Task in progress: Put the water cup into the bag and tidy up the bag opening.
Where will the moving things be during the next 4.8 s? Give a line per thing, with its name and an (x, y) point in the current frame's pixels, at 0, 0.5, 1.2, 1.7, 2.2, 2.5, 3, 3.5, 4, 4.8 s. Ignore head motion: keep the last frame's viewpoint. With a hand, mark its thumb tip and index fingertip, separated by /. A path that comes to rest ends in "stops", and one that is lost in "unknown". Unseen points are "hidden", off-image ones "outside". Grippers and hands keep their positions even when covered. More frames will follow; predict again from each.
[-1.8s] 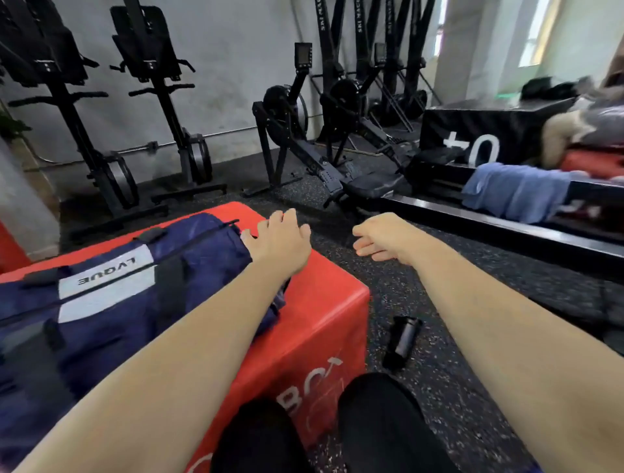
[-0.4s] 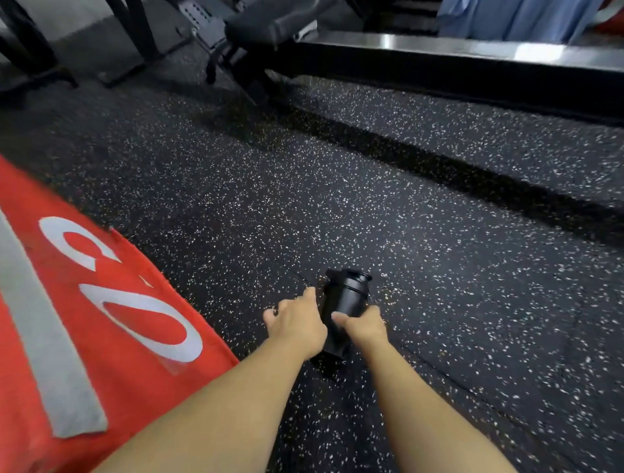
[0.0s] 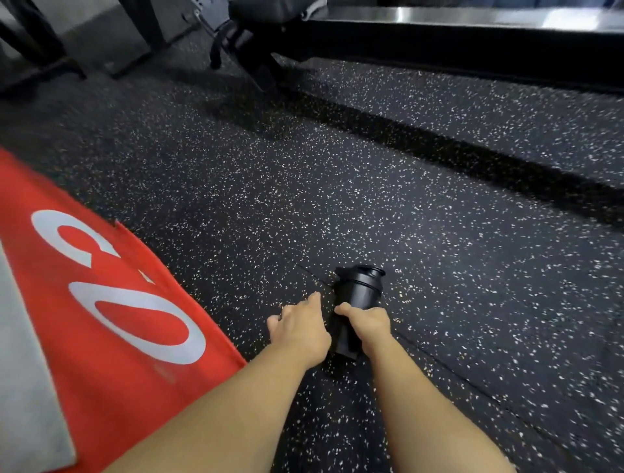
black shaker bottle: (355, 310) (428, 295) hidden hidden hidden hidden hidden hidden hidden hidden
left hand: (316, 321)/(318, 292) (354, 318)/(352, 245) unknown
right hand: (332, 308)/(352, 316) (371, 315)/(433, 297) unknown

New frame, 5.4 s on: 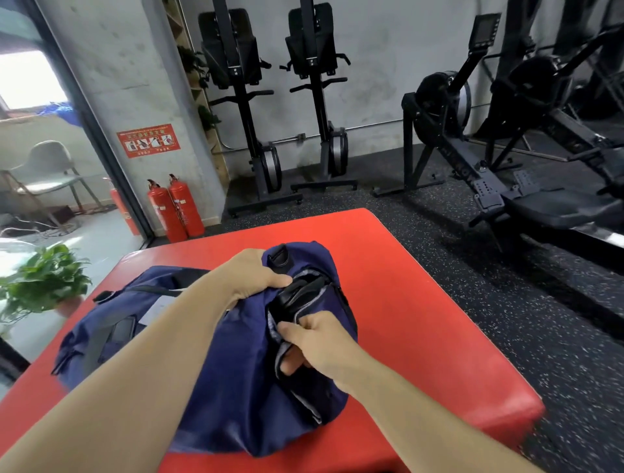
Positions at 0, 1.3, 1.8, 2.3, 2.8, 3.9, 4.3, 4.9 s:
navy blue duffel bag: (215, 346) (222, 346) (212, 359) (231, 343) (228, 347) (229, 373) (231, 375) (221, 390)
left hand: (288, 282)/(290, 273) (313, 307)/(303, 275) (334, 266)/(334, 250) (328, 259)/(320, 267) (311, 265)/(313, 264) (314, 278)/(326, 284) (303, 276)/(285, 274) (299, 263)/(294, 296)
right hand: (278, 325)/(285, 348) (328, 273)/(327, 282) (337, 262)/(341, 269) (336, 291)/(326, 281) (336, 285)/(334, 284) (345, 282)/(330, 283) (345, 286)/(348, 284) (322, 326)/(323, 344)

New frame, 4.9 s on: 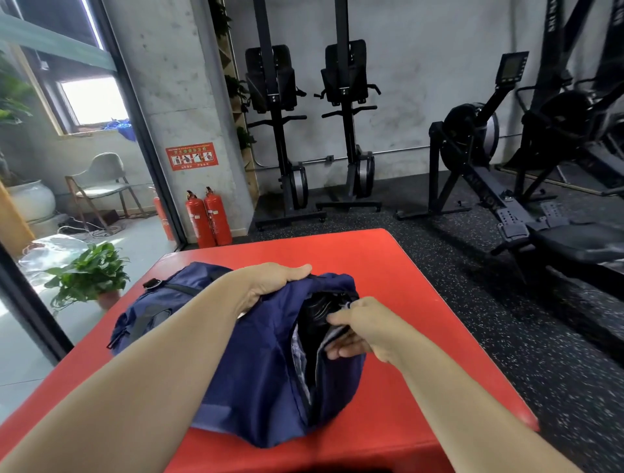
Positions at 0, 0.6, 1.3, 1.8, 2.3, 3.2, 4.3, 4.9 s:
navy blue duffel bag: (244, 346) (248, 350) (263, 343) (254, 336) (250, 337) (243, 353) (243, 353) (247, 348)
left hand: (313, 266)/(307, 295) (335, 293)/(337, 269) (350, 291)/(343, 287) (351, 276)/(344, 276) (340, 269)/(325, 271) (347, 301)/(313, 301) (292, 275)/(283, 287) (242, 323)/(195, 316)
right hand: (328, 322)/(328, 336) (369, 305)/(365, 309) (354, 299)/(356, 299) (339, 290)/(339, 293) (327, 299)/(327, 302) (342, 311)/(339, 315) (360, 291)/(367, 275) (321, 263)/(341, 269)

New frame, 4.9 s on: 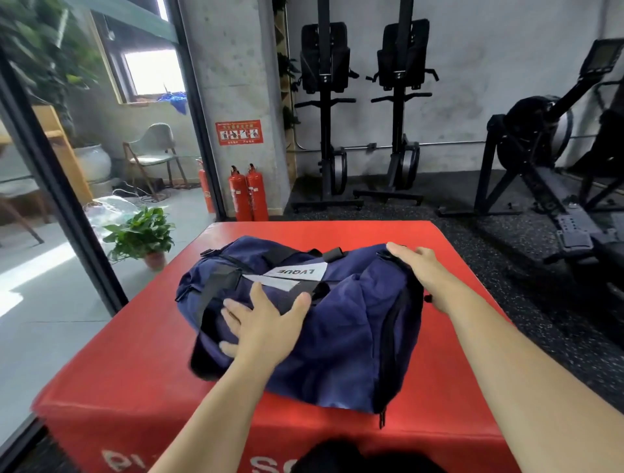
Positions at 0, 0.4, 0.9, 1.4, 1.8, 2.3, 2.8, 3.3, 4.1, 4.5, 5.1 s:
navy blue duffel bag: (302, 317) (310, 318) (329, 318) (341, 318) (347, 321) (335, 319) (333, 290) (315, 292) (308, 301) (300, 304) (319, 307)
left hand: (304, 292)/(257, 280) (323, 282)/(280, 274) (305, 268)/(301, 269) (305, 270)/(299, 267) (407, 282)/(367, 270) (352, 257)/(334, 252) (333, 251)/(322, 247) (299, 261)/(298, 261) (246, 271)/(243, 278) (245, 271)/(244, 281) (333, 282)/(310, 256)
right hand: (382, 245)/(397, 254) (378, 266)/(381, 282) (366, 305)/(372, 318) (375, 319)/(383, 329) (365, 310)/(390, 327) (354, 331)/(360, 281) (300, 348)/(287, 323) (350, 269)/(368, 258) (275, 297)/(278, 300) (365, 270)/(371, 273) (429, 246)/(427, 226)

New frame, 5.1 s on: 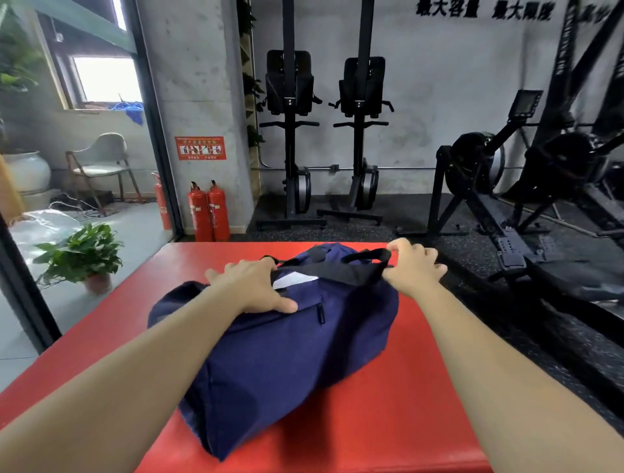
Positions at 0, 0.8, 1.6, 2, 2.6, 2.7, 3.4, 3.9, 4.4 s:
navy blue duffel bag: (283, 336) (270, 333) (232, 353) (243, 359) (248, 379) (245, 377) (247, 369) (251, 376) (248, 358)
left hand: (297, 311)/(273, 283) (222, 281)/(232, 275) (183, 306)/(210, 278) (317, 340)/(278, 341) (289, 334)/(288, 352) (294, 329)/(286, 341) (291, 365)/(280, 376) (280, 395)/(257, 373) (211, 317)/(179, 279)
right hand: (390, 271)/(387, 251) (355, 320)/(349, 314) (286, 280)/(291, 274) (347, 304)/(348, 298) (309, 414)/(319, 408) (281, 435)/(307, 419) (313, 382)/(313, 391) (362, 307)/(356, 302) (303, 289)/(324, 295)

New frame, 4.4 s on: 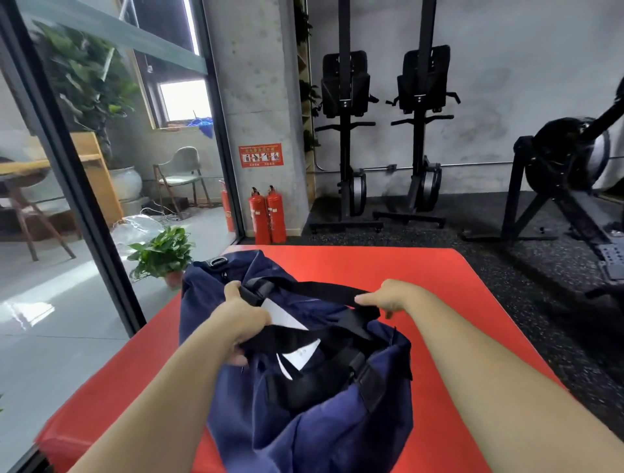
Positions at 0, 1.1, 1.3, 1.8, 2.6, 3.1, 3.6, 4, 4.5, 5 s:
navy blue duffel bag: (297, 366) (318, 352) (341, 335) (338, 344) (343, 352) (345, 356) (343, 352) (340, 345) (335, 351) (345, 338)
left hand: (262, 323)/(234, 283) (313, 271)/(318, 239) (344, 267)/(353, 231) (361, 254)/(351, 263) (305, 358)/(290, 333) (306, 390)/(289, 344) (295, 361)/(286, 332) (276, 348)/(272, 322) (267, 282)/(254, 271) (350, 321)/(332, 298)
right hand: (354, 299)/(377, 306) (381, 319)/(387, 320) (375, 328)/(380, 331) (364, 323)/(371, 334) (340, 352)/(348, 357) (317, 413)/(321, 415) (346, 352)/(348, 361) (399, 301)/(400, 313) (416, 301)/(409, 270) (416, 308)/(404, 279)

